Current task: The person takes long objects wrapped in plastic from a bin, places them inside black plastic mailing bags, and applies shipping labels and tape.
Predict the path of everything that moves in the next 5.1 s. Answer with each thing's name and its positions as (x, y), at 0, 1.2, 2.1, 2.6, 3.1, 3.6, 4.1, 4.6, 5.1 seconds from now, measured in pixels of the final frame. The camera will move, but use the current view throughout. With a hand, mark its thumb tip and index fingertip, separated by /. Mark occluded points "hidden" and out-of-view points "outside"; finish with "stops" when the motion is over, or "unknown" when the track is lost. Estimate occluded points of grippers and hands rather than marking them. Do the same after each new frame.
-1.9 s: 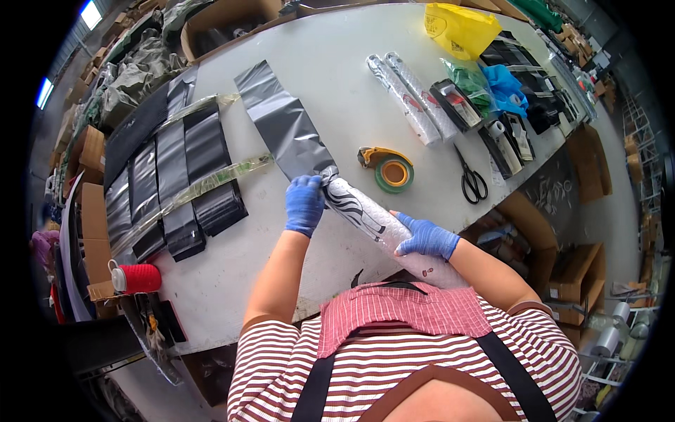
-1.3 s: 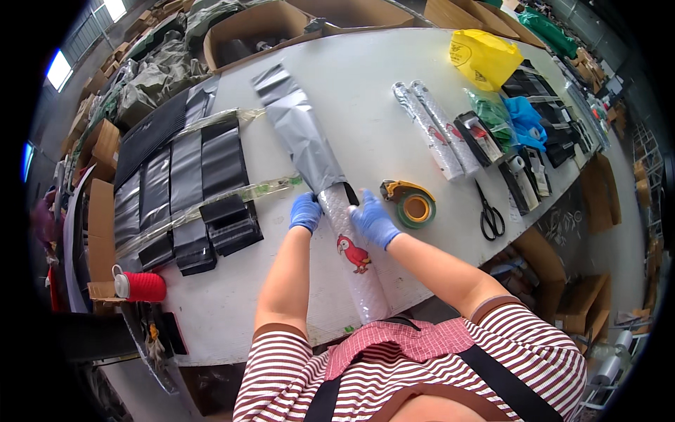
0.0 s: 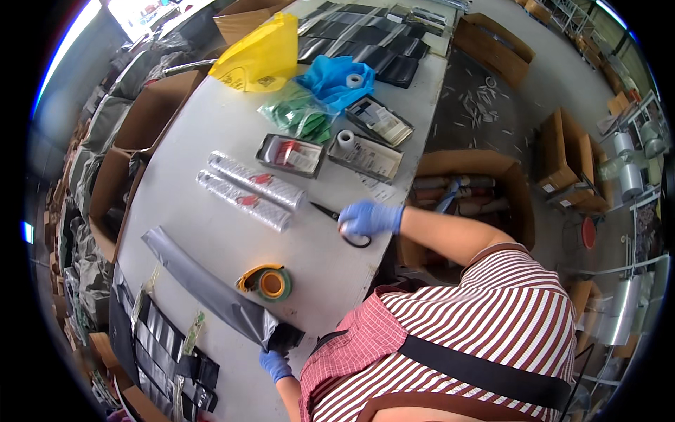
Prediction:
gray-black plastic mailing bag: (216, 292) (211, 292) (212, 295) (203, 273) (201, 299) (201, 299) (215, 296) (216, 288) (211, 304)
small white and red printed card: (303, 159) (294, 163) (305, 132) (296, 135) (281, 273) (280, 310) (291, 345) hidden hidden
small green packet: hidden hidden (304, 126) (295, 160) (278, 274) (285, 302) (291, 344) hidden hidden
left hand: (271, 340)/(271, 340) (270, 349)/(276, 352) (274, 350)/(276, 352) (258, 307)/(246, 296) (284, 275)/(291, 266) (270, 313)/(242, 308) (284, 342)/(281, 337) (268, 334)/(273, 335) (246, 336)/(251, 337)
right hand: (344, 230)/(342, 226) (302, 162)/(302, 162) (317, 133)/(314, 132) (306, 153)/(298, 152) (300, 264)/(293, 261) (296, 297)/(294, 294) (292, 337)/(297, 337) (286, 322)/(281, 308) (258, 333)/(255, 326)

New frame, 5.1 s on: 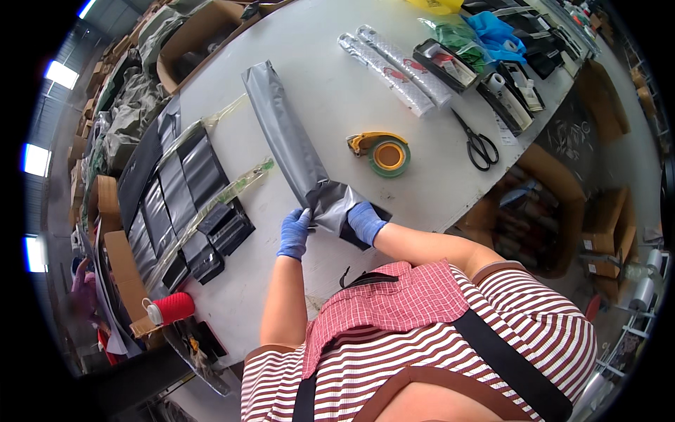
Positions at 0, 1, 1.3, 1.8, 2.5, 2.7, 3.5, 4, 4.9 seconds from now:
gray-black plastic mailing bag: (297, 153) (305, 170) (305, 170) (309, 173) (301, 169) (300, 164) (295, 151) (288, 153) (298, 182)
white shipping label: hidden hidden hidden hidden hidden hidden hidden (512, 107) (496, 111)
left hand: (308, 209)/(312, 212) (340, 248)/(344, 246) (339, 248)/(343, 248) (336, 253)/(340, 250) (326, 237)/(330, 222) (318, 236)/(320, 233) (322, 177)/(285, 164) (326, 206)/(285, 189) (351, 242)/(308, 231)
right hand: (327, 209)/(324, 202) (351, 259)/(342, 252) (350, 260)/(346, 254) (424, 256)/(425, 252) (366, 224)/(360, 222) (337, 193)/(343, 193) (341, 218)/(346, 223) (463, 157)/(460, 160) (502, 123)/(502, 118)

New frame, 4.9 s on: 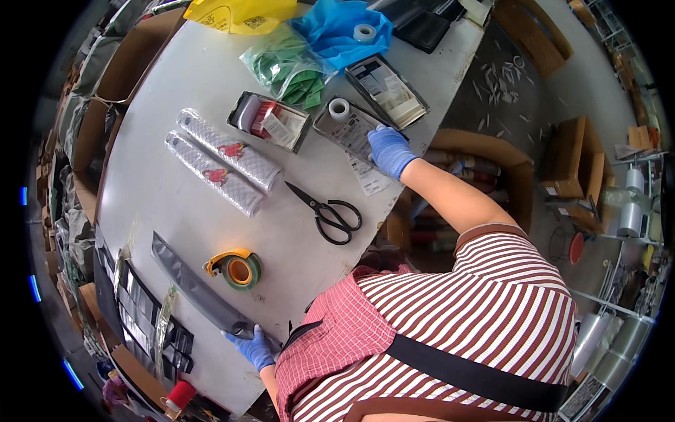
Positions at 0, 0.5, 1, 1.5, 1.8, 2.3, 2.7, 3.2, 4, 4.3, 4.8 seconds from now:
white shipping label: (361, 140) (288, 212) (281, 255) (268, 264) (264, 274) (274, 291) (257, 320) (230, 354) (187, 333) (193, 306) (197, 299)
white label backing paper: hidden hidden hidden hidden hidden hidden hidden hidden (331, 279) (413, 263) hidden
left hand: (258, 329)/(223, 332) (279, 276)/(270, 259) (293, 270)/(292, 261) (289, 279)/(284, 268) (288, 284)/(281, 272) (303, 298)/(298, 285) (276, 325)/(278, 312) (257, 346)/(261, 336) (197, 326)/(195, 323) (209, 314)/(206, 307) (208, 277)/(190, 268)
right hand: (374, 150)/(374, 141) (317, 233)/(319, 226) (309, 266)/(309, 258) (318, 260)/(315, 269) (319, 278)/(317, 278) (309, 289)/(303, 287) (285, 321)/(283, 315) (263, 345)/(263, 339) (347, 277)/(354, 272) (427, 264)/(435, 261) (260, 249)/(256, 234)

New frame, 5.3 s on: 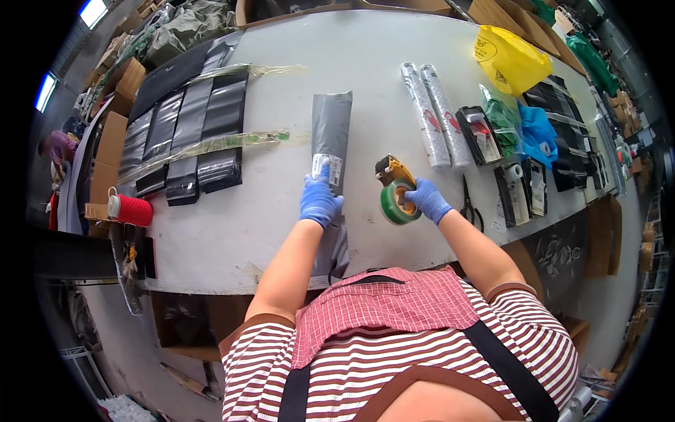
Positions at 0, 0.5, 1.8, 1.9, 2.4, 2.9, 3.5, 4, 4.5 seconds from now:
gray-black plastic mailing bag: (329, 177) (327, 188) (280, 176) (276, 182) (284, 174) (281, 170) (271, 164) (266, 25) hidden
white shipping label: (328, 169) (326, 170) hidden hidden (297, 156) (293, 155) (275, 147) hidden hidden
orange tape dispenser with green tape: (397, 191) (409, 242) (307, 215) (344, 224) (338, 217) (327, 220) (397, 172) stops
left hand: (342, 196)/(327, 162) (377, 225)/(392, 234) (281, 240)/(249, 220) (276, 239)/(246, 220) (284, 226)/(255, 205) (282, 226)/(263, 202) (286, 195)/(278, 186) (280, 86)/(287, 80) unknown
right hand: (401, 197)/(402, 189) (418, 252)/(425, 222) (323, 228)/(327, 204) (355, 238)/(358, 212) (350, 231)/(352, 204) (317, 219)/(321, 210) (365, 180)/(368, 175) (318, 119)/(312, 112) (347, 170)/(342, 164)

